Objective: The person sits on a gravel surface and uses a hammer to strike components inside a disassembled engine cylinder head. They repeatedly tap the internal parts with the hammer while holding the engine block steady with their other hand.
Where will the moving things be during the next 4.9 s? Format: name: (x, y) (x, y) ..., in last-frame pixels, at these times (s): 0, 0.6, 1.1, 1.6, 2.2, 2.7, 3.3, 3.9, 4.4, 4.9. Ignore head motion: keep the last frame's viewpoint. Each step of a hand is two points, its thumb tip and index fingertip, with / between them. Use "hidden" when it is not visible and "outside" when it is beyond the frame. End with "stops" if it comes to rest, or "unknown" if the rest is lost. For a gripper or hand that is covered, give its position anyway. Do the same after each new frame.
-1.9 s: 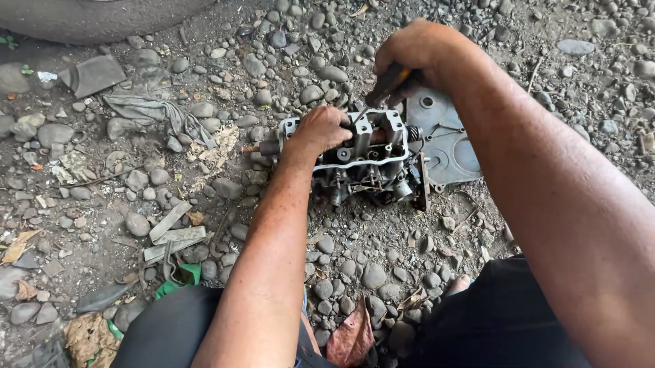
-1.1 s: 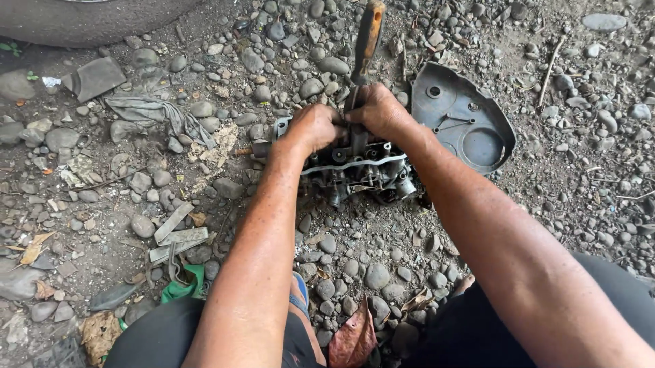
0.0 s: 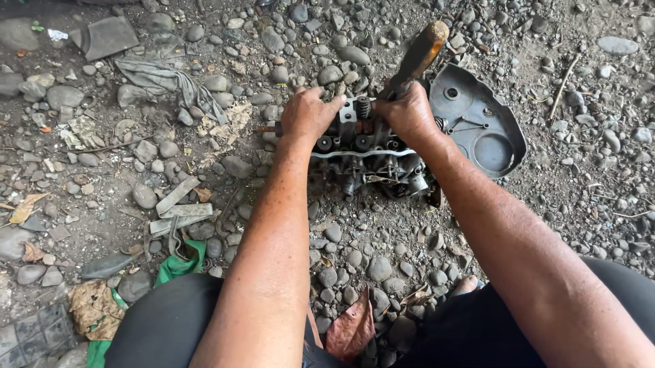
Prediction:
screwdriver with orange and black handle: (397, 86) (387, 76) (393, 64) (380, 62) (374, 63) (376, 62) (370, 63) (373, 62) (377, 60) (385, 59)
left hand: (344, 95)/(326, 96) (345, 94)/(325, 97) (345, 95)/(325, 97) (346, 105)/(342, 100) stops
right hand: (370, 102)/(375, 100) (360, 104)/(367, 106) (364, 97)/(369, 95) (358, 100)/(365, 95) (356, 99)/(359, 92) (357, 99)/(362, 95) (356, 103)/(362, 97) (355, 98)/(358, 94) (353, 92)/(357, 90) (363, 91)/(365, 89)

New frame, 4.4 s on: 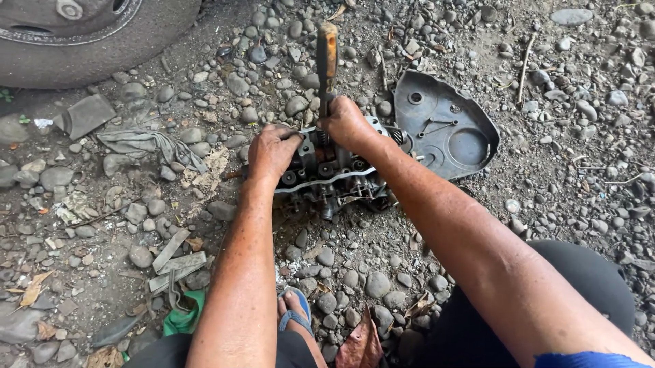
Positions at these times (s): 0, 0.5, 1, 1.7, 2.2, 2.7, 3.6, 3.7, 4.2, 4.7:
screwdriver with orange and black handle: (325, 92) (333, 89) (337, 96) (345, 98) hidden hidden (326, 84) (332, 84) stops
left hand: (302, 136)/(300, 134) (301, 136)/(300, 133) (326, 147)/(317, 131) (327, 143)/(327, 135) (329, 144)/(328, 131) (328, 136)/(329, 135) (313, 128)/(305, 130) (314, 133)/(304, 131) (320, 131)/(311, 128) (313, 134)/(306, 133)
right hand: (310, 125)/(314, 122) (319, 121)/(321, 120) (321, 117)/(324, 115) (334, 116)/(335, 112) unknown

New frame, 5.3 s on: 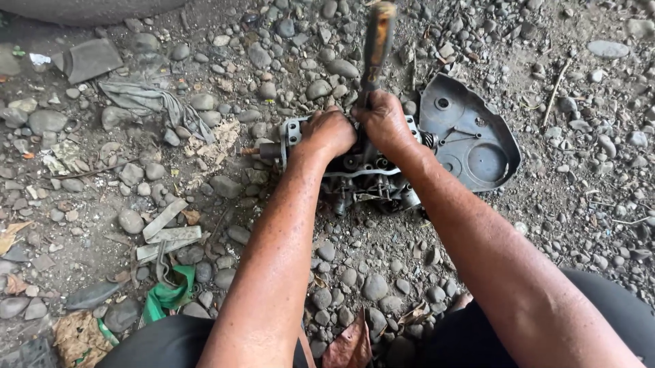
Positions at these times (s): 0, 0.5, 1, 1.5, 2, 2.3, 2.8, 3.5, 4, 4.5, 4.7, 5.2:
screwdriver with orange and black handle: (369, 84) (370, 93) (376, 89) (365, 89) (374, 88) (368, 90) (375, 90) (369, 97) (367, 87) (383, 89) (372, 89) (371, 87)
left hand: (354, 115)/(337, 121) (356, 113)/(336, 120) (350, 120)/(339, 121) (355, 118)/(339, 124) (343, 127)/(336, 125) (350, 125)/(338, 125) (341, 132)/(337, 121) (343, 135)/(338, 126) (349, 122)/(337, 121) (341, 130)/(334, 123) (347, 125)/(339, 123) (347, 127)/(344, 129)

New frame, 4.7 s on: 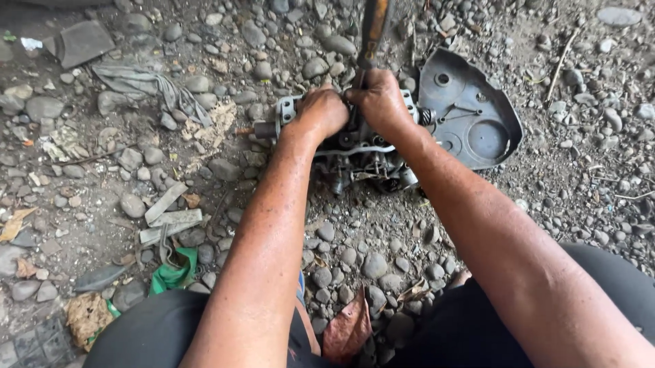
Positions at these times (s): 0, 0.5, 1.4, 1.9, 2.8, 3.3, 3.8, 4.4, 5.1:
screwdriver with orange and black handle: (365, 61) (365, 60) (463, 8) (452, 31) outside (383, 60) (393, 25) (408, 10) (435, 35)
left hand: (342, 101)/(334, 99) (342, 103)/(339, 105) (343, 125)/(351, 117) (329, 115)/(347, 105) (210, 159)/(202, 153) (225, 129)/(223, 127) (324, 85)/(326, 67) (358, 102)/(356, 91) (351, 108)/(348, 97)
right hand: (347, 96)/(355, 99) (350, 87)/(349, 87) (436, 10)/(447, 13) (420, 65)/(416, 38) (427, 19)/(433, 20) (364, 79)/(369, 89) (357, 59)/(366, 62) (370, 48)/(373, 48) (439, 10)/outside

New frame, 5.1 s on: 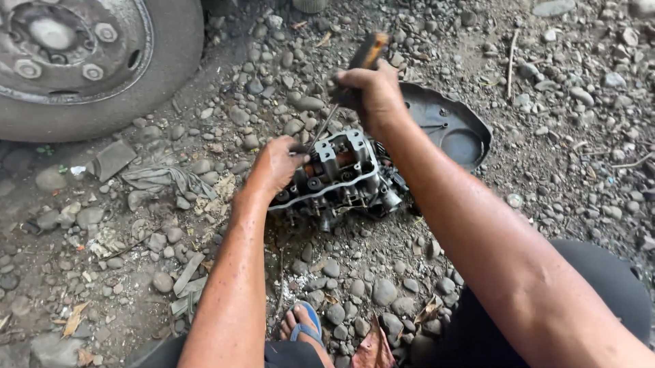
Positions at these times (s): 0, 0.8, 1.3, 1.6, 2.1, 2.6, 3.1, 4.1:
screwdriver with orange and black handle: (346, 92) (285, 125) (285, 134) (305, 139) (309, 141) (306, 125) (296, 123) (301, 115)
left hand: (309, 159)/(307, 150) (304, 179)/(301, 168) (286, 179)/(305, 155) (287, 179)/(300, 169) (304, 181)/(303, 169) (298, 188)/(297, 147) (298, 185)/(273, 152) (300, 185)/(279, 154)
right hand: (338, 77)/(347, 66) (276, 141)/(269, 120) (276, 148)/(275, 130) (293, 152)/(281, 113) (293, 158)/(296, 144) (290, 150)/(299, 151) (297, 148)/(296, 148) (294, 144)/(302, 141)

